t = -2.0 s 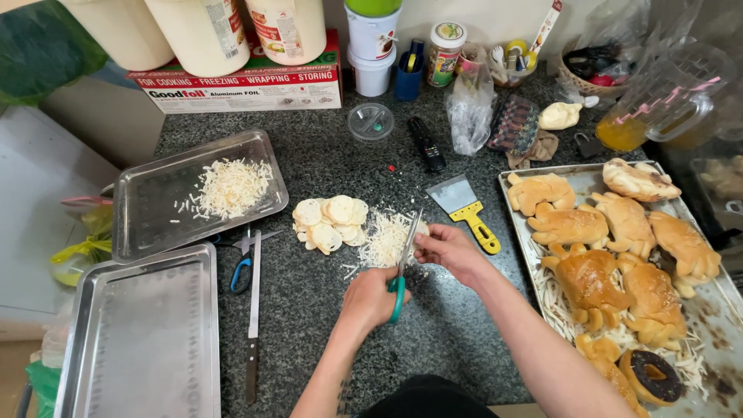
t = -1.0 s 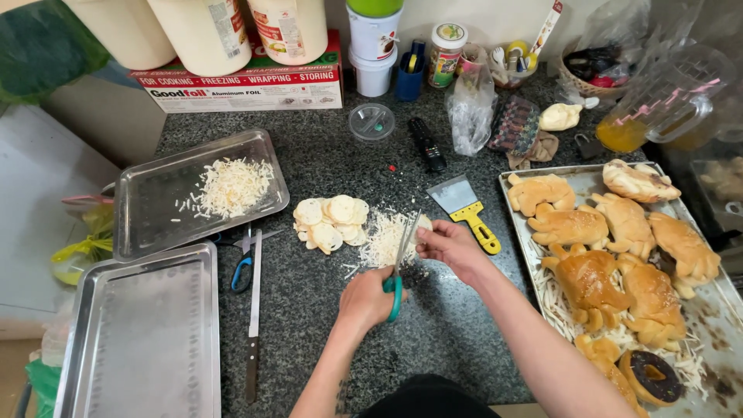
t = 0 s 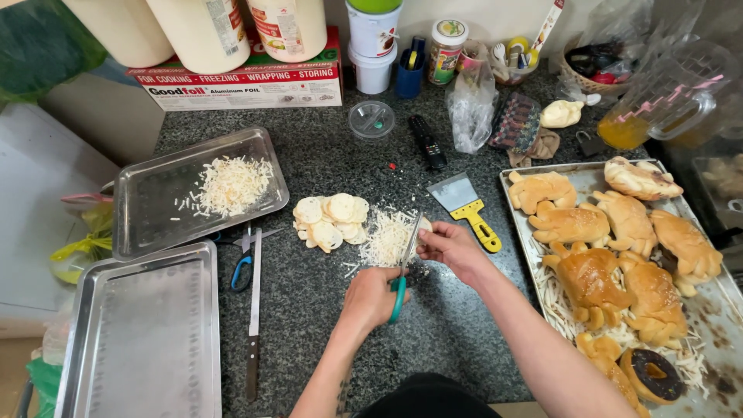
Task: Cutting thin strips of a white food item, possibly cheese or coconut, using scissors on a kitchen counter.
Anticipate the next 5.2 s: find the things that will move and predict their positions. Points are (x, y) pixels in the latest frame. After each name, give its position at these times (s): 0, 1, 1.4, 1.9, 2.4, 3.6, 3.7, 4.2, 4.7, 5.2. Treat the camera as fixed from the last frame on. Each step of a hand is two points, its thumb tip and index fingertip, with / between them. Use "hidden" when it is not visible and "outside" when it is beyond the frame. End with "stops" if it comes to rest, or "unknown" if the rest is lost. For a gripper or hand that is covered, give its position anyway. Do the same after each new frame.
left hand: (410, 293)/(409, 278) (408, 296)/(402, 291) (410, 294)/(409, 279) (405, 292)/(399, 278) (409, 297)/(402, 293) (405, 297)/(399, 292) (408, 297)/(401, 291) (410, 296)/(406, 289) (408, 297)/(409, 284) (405, 297)/(401, 287)

